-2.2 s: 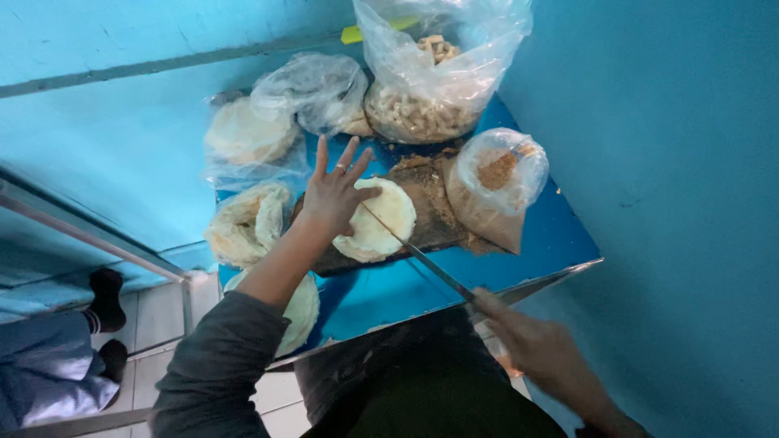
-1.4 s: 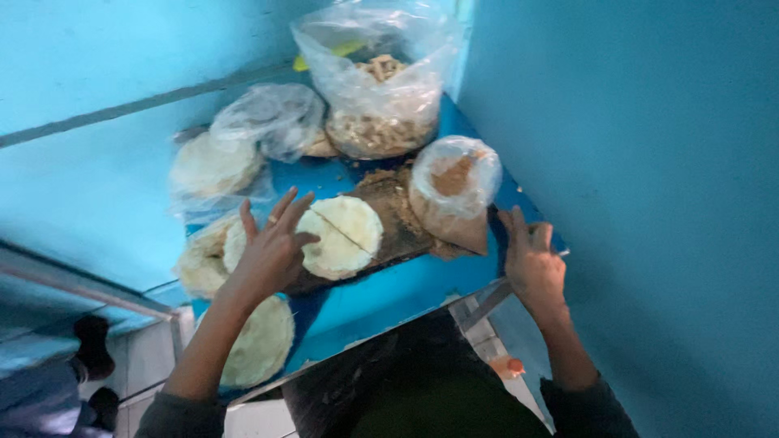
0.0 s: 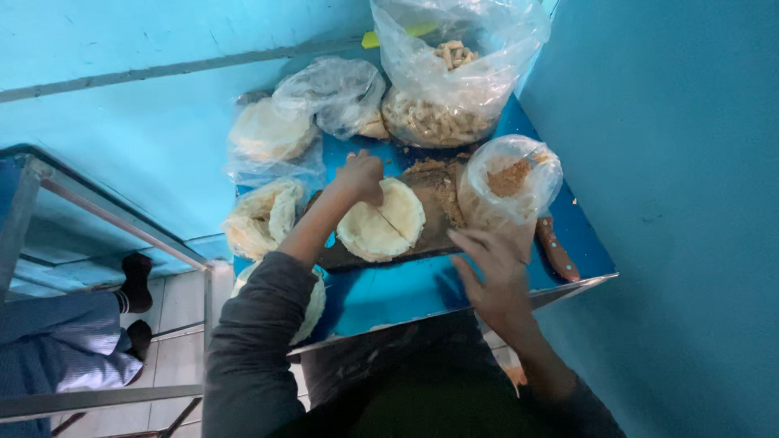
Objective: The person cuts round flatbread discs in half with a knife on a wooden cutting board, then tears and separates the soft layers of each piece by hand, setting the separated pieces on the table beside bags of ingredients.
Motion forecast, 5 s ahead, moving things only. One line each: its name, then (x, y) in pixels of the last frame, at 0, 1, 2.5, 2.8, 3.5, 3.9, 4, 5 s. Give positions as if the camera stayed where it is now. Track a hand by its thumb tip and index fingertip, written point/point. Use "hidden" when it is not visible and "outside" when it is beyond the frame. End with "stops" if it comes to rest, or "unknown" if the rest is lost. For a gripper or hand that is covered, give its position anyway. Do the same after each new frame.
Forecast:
half-round stack of flatbread: (400, 208) (404, 204) (391, 209) (388, 210) (365, 158) (382, 193) stops
left hand: (375, 203)/(376, 181) (379, 200)/(384, 175) (383, 203)/(381, 177) (385, 203)/(385, 169) (364, 123)/(407, 155) (398, 174)/(397, 148) (399, 178)/(398, 152) (395, 170)/(395, 140)
right hand: (454, 260)/(456, 232) (429, 178)/(421, 153) (400, 211)/(411, 175) (397, 214)/(401, 166) (398, 133)/(404, 95) (416, 191)/(420, 151) (416, 196)/(421, 155) (418, 189)/(424, 149)

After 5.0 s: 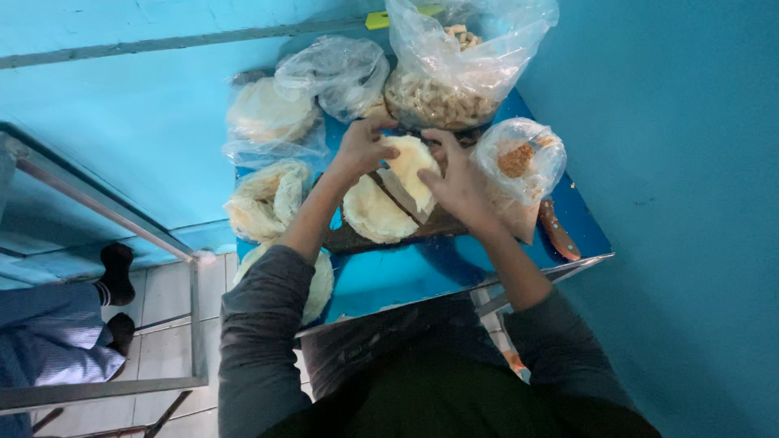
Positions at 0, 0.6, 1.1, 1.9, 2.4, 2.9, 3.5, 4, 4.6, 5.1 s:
half-round stack of flatbread: (410, 168) (407, 188) (424, 206) (424, 206) (424, 206) (424, 206) (424, 206) (424, 206) (424, 206) (414, 196)
half-round stack of flatbread: (375, 215) (375, 215) (368, 207) (364, 183) (364, 223) (379, 183) (383, 215) (373, 202) (374, 207) (375, 221)
left hand: (394, 156)/(394, 126) (388, 173)/(388, 149) (361, 164)/(345, 146) (313, 143)/(341, 176) (362, 202)/(358, 135) (351, 168)/(337, 104) (381, 230)/(347, 197) (367, 247)/(364, 227) (377, 254)/(372, 229) (378, 257)/(373, 227)
right hand: (420, 174)/(427, 134) (415, 197)/(418, 158) (388, 258)/(371, 222) (368, 156)/(360, 146) (401, 243)/(399, 207) (393, 185)/(383, 160) (355, 187)/(346, 173) (364, 162)/(364, 142) (360, 171)/(365, 166) (408, 188)/(416, 166)

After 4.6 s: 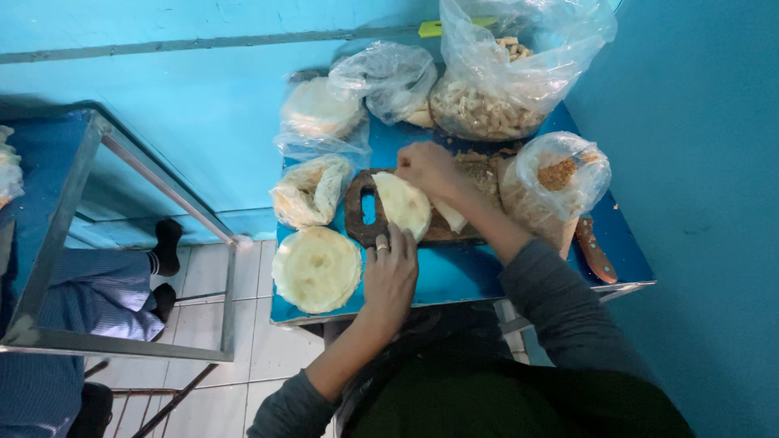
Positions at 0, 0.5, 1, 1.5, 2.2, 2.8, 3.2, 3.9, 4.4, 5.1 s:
knife with wooden handle: (588, 242) (588, 242) (588, 242) (588, 242) (588, 242) (587, 241) (661, 217) (449, 205) (470, 200) (623, 259)
half-round stack of flatbread: (450, 213) (445, 199) (444, 192) (398, 203) (394, 201) (402, 204) (402, 204) (404, 210) (406, 214) (392, 216)
left hand: (403, 255)/(401, 231) (404, 258)/(403, 228) (406, 259)/(402, 228) (418, 270)/(405, 241) (422, 251)/(407, 223) (429, 265)/(407, 233) (427, 261)/(404, 231) (425, 275)/(413, 248) (381, 197)/(366, 204) (381, 193)/(360, 181)
right hand: (396, 172)/(402, 169) (441, 194)/(452, 174) (442, 183)/(450, 168) (394, 194)/(402, 178) (406, 197)/(414, 180) (584, 257)/(603, 232) (665, 257)/(662, 252) (480, 237)/(480, 213) (507, 234)/(501, 218) (650, 315)/(639, 299)

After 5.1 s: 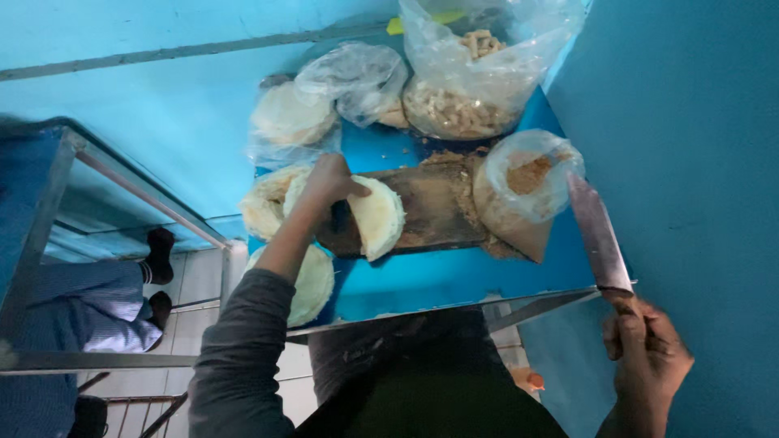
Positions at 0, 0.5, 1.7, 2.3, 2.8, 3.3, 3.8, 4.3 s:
knife with wooden handle: (605, 255) (597, 264) (595, 262) (468, 235) (437, 233) (437, 237) (406, 236) (435, 232)
half-round stack of flatbread: (379, 217) (365, 218) (422, 171) (395, 217) (393, 220) (399, 222) (396, 222) (390, 222)
left hand: (365, 194)/(344, 182) (355, 196)/(333, 181) (394, 164)/(377, 139) (373, 224)/(358, 211) (367, 257)/(376, 208) (354, 244)/(375, 220) (350, 262)/(366, 236) (359, 245)/(360, 229)
right hand: (633, 311)/(622, 295) (619, 318)/(609, 304) (613, 316)/(600, 302) (504, 291)/(509, 252) (473, 289)/(476, 254) (473, 291)/(475, 257) (433, 291)/(441, 252) (457, 291)/(468, 254)

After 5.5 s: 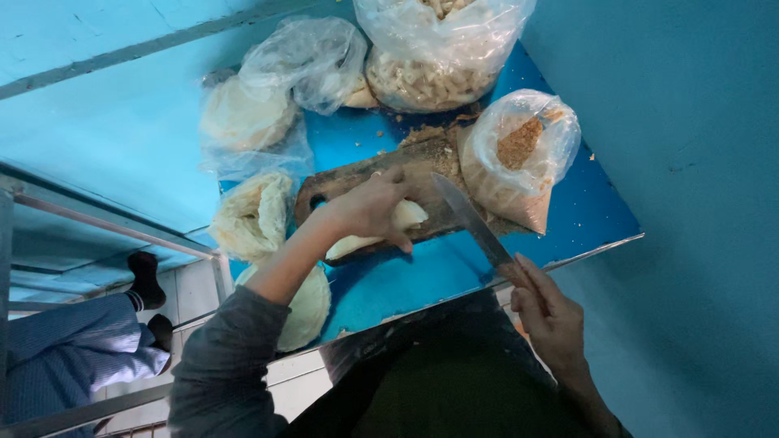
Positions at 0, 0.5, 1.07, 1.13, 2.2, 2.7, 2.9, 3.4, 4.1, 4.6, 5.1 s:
knife with wooden handle: (482, 234) (483, 234) (490, 227) (489, 226) (499, 219) (525, 210) (541, 205) (504, 220) (414, 213) (410, 219) (412, 223)
half-round stack of flatbread: (380, 227) (365, 234) (373, 218) (374, 216) (390, 204) stops
left hand: (402, 250)/(412, 201) (386, 240)/(415, 209) (402, 219)/(421, 194) (402, 215)/(422, 189) (379, 205)/(386, 182) (354, 205)/(356, 203) (364, 198)/(366, 193) (409, 169)/(416, 158) (367, 231)/(353, 228) (377, 250)/(349, 218) (373, 253)/(361, 212)
right hand: (520, 293)/(524, 256) (522, 293)/(525, 258) (526, 285)/(529, 250) (526, 285)/(529, 250) (537, 281)/(535, 250) (552, 264)/(555, 239) (570, 272)/(576, 241) (542, 282)/(543, 250) (451, 261)/(450, 221) (448, 267)/(444, 228) (454, 273)/(448, 232)

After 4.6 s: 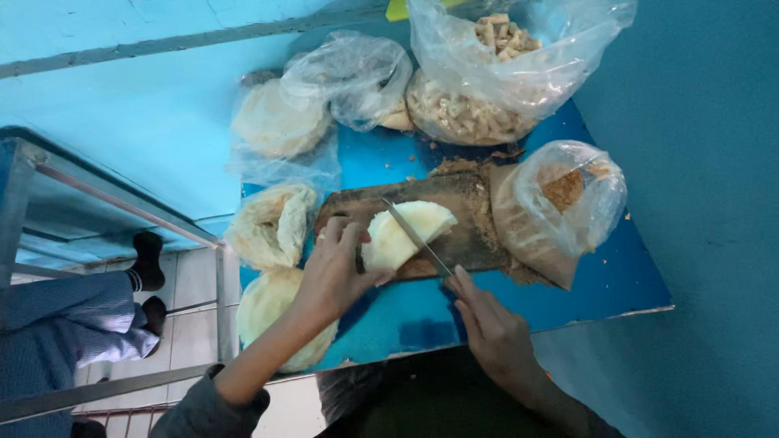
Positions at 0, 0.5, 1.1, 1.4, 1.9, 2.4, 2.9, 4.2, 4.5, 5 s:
knife with wooden handle: (426, 249) (427, 252) (420, 253) (419, 253) (421, 255) (419, 261) (424, 265) (424, 261) stops
left hand: (388, 275)/(364, 238) (384, 278)/(378, 235) (371, 283)/(375, 255) (378, 292)/(374, 261) (370, 266)/(365, 234) (381, 271)/(410, 214) (363, 268)/(416, 224) (371, 253)/(422, 217) (368, 257)/(422, 215) (368, 262)/(422, 213)
right hand: (458, 305)/(460, 265) (462, 311)/(462, 268) (455, 313)/(458, 270) (457, 312)/(460, 269) (453, 320)/(453, 272) (447, 320)/(448, 276) (450, 321)/(453, 276) (448, 315)/(448, 273) (454, 312)/(457, 269) (449, 314)/(450, 272)

